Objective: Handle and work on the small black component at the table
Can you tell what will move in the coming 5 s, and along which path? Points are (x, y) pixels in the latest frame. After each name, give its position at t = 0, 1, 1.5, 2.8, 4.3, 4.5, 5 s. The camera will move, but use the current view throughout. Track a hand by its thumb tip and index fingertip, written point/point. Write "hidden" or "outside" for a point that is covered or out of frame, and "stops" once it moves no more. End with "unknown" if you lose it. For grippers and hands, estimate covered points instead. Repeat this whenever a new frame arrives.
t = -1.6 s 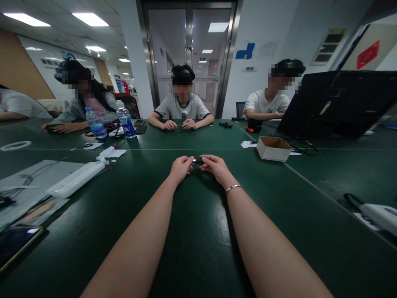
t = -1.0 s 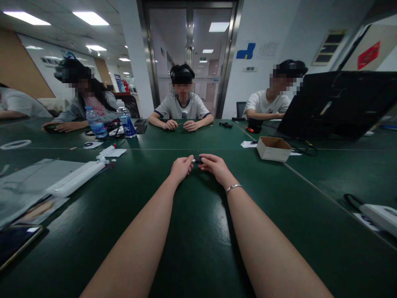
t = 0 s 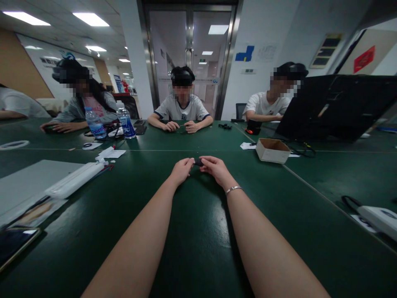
left hand: (194, 158)/(192, 167) (191, 157)/(192, 166) (191, 153)/(189, 169) (194, 160)/(194, 160) stops

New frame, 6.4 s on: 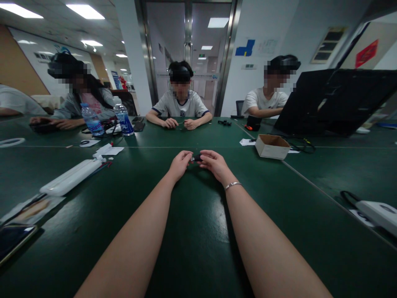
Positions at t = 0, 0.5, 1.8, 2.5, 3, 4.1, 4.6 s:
left hand: (192, 156)/(193, 154) (194, 160)/(193, 153) (195, 158)/(192, 156) (194, 154)/(190, 155) (193, 153)/(190, 155) (193, 154)/(191, 160) (192, 153)/(187, 164)
right hand: (200, 157)/(201, 153) (201, 157)/(201, 152) (197, 159)/(199, 149) (197, 157)/(198, 150) (197, 159)/(197, 152) (198, 164)/(195, 155) (195, 168)/(192, 158)

